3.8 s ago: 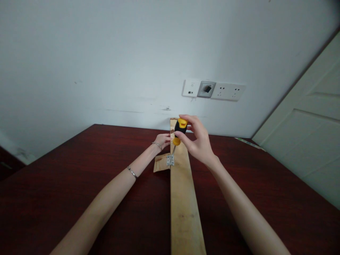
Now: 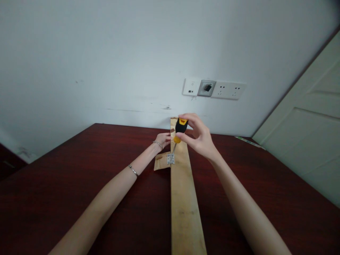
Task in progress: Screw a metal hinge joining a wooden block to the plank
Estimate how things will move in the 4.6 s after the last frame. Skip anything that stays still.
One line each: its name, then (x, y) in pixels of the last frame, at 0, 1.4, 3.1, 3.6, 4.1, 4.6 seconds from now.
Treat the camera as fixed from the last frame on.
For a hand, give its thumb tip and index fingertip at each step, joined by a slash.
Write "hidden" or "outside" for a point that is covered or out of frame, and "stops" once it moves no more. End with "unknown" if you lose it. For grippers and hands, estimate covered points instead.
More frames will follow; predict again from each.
right hand: (179, 134)/(178, 119) (180, 136)/(174, 117) (180, 133)/(183, 115) (179, 134)/(181, 116) (179, 131)/(182, 113) (181, 129)/(184, 109)

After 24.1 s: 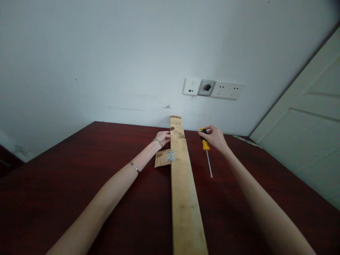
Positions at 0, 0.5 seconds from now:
yellow and black screwdriver: (206, 149) (199, 155)
right hand: (200, 132)/(204, 131) (192, 142)/(195, 141)

